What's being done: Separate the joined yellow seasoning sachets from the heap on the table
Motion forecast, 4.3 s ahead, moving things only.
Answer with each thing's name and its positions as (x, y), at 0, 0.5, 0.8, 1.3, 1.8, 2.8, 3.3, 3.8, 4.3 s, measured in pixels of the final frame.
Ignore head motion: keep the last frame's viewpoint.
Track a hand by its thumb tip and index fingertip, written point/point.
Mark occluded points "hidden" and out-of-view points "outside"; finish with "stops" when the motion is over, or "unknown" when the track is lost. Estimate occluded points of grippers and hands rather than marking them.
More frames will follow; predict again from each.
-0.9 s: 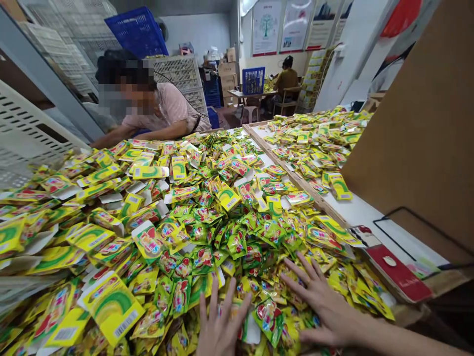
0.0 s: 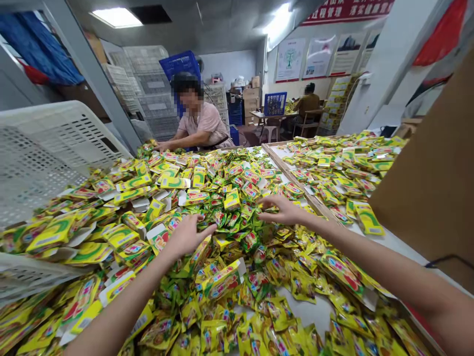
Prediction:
heap of green and yellow sachets: (233, 222) (228, 224) (230, 226) (245, 239) (260, 266) (242, 254) (248, 257) (252, 259) (248, 251)
left hand: (219, 229)/(207, 219) (212, 208)/(205, 200) (183, 173)/(191, 177) (238, 255)/(239, 229) unknown
right hand: (257, 221)/(254, 208) (256, 226)/(250, 208) (248, 183)/(245, 185) (261, 229)/(253, 212) outside/(285, 306) (268, 294)/(261, 282) (286, 282)/(283, 272) (295, 270)/(296, 260) outside

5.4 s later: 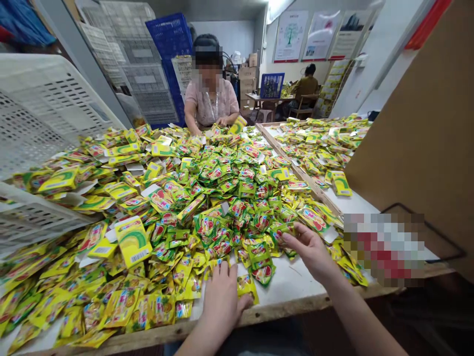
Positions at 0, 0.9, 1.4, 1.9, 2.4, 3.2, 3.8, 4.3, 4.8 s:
green seasoning sachet: (285, 235) (235, 246) (242, 231) (283, 207) (258, 234) hidden hidden hidden hidden
yellow seasoning sachet: (244, 287) (223, 244) (237, 223) (282, 201) (251, 229) hidden hidden hidden hidden
small yellow carton: hidden hidden (155, 170) (240, 241) (236, 247) (237, 241) (310, 129) hidden hidden
green seasoning sachet: hidden hidden hidden hidden hidden hidden hidden (237, 209) (252, 219)
left hand: (245, 294)/(237, 278) (218, 258)/(230, 264) (159, 178)/(159, 174) (245, 254)/(233, 229) (244, 252)/(232, 236) (244, 251)/(231, 228) (219, 237)/(210, 224) (175, 235)/(164, 237) (234, 272)/(230, 253)
right hand: (282, 235)/(282, 232) (225, 249)/(228, 246) (241, 227)/(244, 219) (272, 209)/(277, 204) (250, 242)/(248, 238) (238, 246)/(238, 240) (324, 131)/(323, 126) (231, 219)/(234, 211) (249, 203)/(247, 215)

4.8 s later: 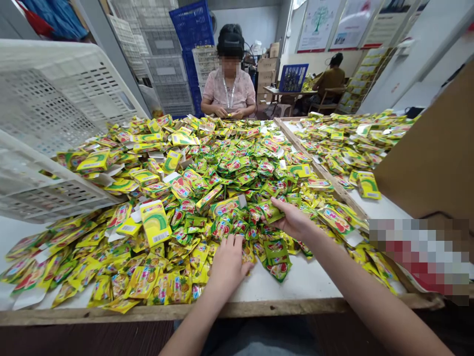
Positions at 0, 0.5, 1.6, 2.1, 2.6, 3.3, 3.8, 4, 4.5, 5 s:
green seasoning sachet: (271, 212) (257, 249) (267, 239) (287, 221) (261, 227) hidden hidden hidden hidden hidden
yellow seasoning sachet: (243, 253) (232, 243) (267, 233) (285, 217) (259, 224) hidden hidden hidden hidden hidden
small yellow carton: (227, 207) (227, 207) (230, 203) (250, 235) (248, 237) (247, 236) (250, 226) (248, 230) (357, 129) hidden
left hand: (248, 263)/(245, 244) (234, 227)/(234, 234) (230, 205)/(228, 200) (264, 244)/(247, 223) (255, 241)/(248, 223) (252, 240)/(241, 221) (250, 232)/(239, 212) (245, 232)/(242, 227) (241, 235)/(238, 222) (236, 243)/(241, 241)
right hand: (270, 195)/(265, 208) (259, 251)/(250, 255) (268, 234)/(264, 228) (286, 221)/(286, 212) (257, 234)/(259, 223) (252, 229)/(248, 232) (254, 227)/(252, 221) (251, 237)/(248, 239) (364, 134)/(378, 127) (260, 199)/(262, 184)

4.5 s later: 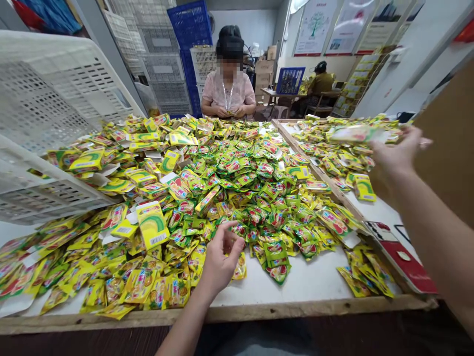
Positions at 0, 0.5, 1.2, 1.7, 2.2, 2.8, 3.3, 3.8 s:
green seasoning sachet: hidden (267, 197) (279, 197) (257, 237) (269, 238) (276, 214) hidden hidden
yellow seasoning sachet: hidden hidden (230, 200) (251, 230) (268, 233) (273, 210) hidden hidden
small yellow carton: (153, 224) (153, 224) (153, 224) (153, 224) (153, 215) (252, 228) (246, 233) (250, 236)
left hand: (242, 239)/(238, 226) (237, 247)/(241, 245) (225, 205)/(225, 206) (253, 231)/(249, 240) (155, 222)/(145, 224) (254, 235)/(242, 219) (251, 236)/(241, 222) (260, 245)/(247, 226)
right hand: (363, 138)/(375, 132) (260, 201)/(262, 186) (278, 196)/(271, 198) (258, 231)/(249, 234) (268, 239)/(264, 231) (273, 221)/(272, 210) (253, 221)/(263, 225) (258, 215)/(262, 218)

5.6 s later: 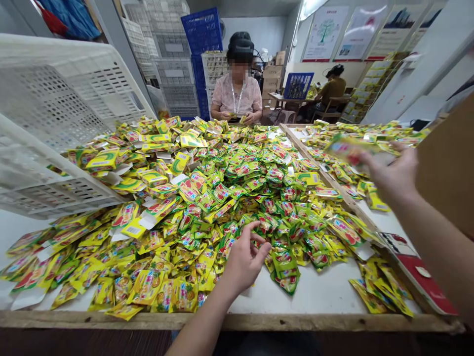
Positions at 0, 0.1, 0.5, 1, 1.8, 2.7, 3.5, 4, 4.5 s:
green seasoning sachet: hidden hidden (242, 177) (276, 212) (265, 256) (284, 222) hidden hidden hidden
yellow seasoning sachet: hidden hidden hidden (199, 234) (259, 252) (281, 217) hidden hidden hidden
small yellow carton: (223, 210) (223, 210) (223, 210) (223, 210) (223, 210) (258, 233) (256, 242) (258, 230) hidden
left hand: (269, 245)/(262, 226) (268, 244)/(265, 232) (267, 248)/(269, 247) (212, 244)/(216, 233) (245, 244)/(247, 247) (271, 240)/(254, 217) (269, 246)/(253, 225) (258, 235)/(248, 222) (237, 224)/(231, 213)

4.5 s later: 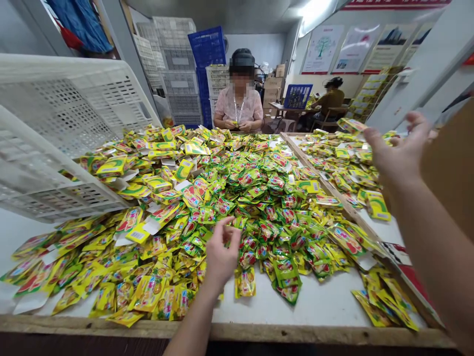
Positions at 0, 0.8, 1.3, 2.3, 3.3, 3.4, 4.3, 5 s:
bunch of green and yellow sachets: hidden (251, 203) (275, 226) (279, 258) (281, 289) (296, 262) hidden hidden
small yellow carton: (164, 217) (164, 217) (164, 217) (166, 211) (269, 247) (265, 248) (259, 248) (358, 133)
left hand: (239, 229)/(232, 218) (239, 211)/(246, 213) (252, 216)/(246, 212) (162, 218)/(165, 210) (282, 259)/(264, 240) (279, 261)/(259, 240) (264, 259)/(252, 240) (245, 235)/(238, 224)

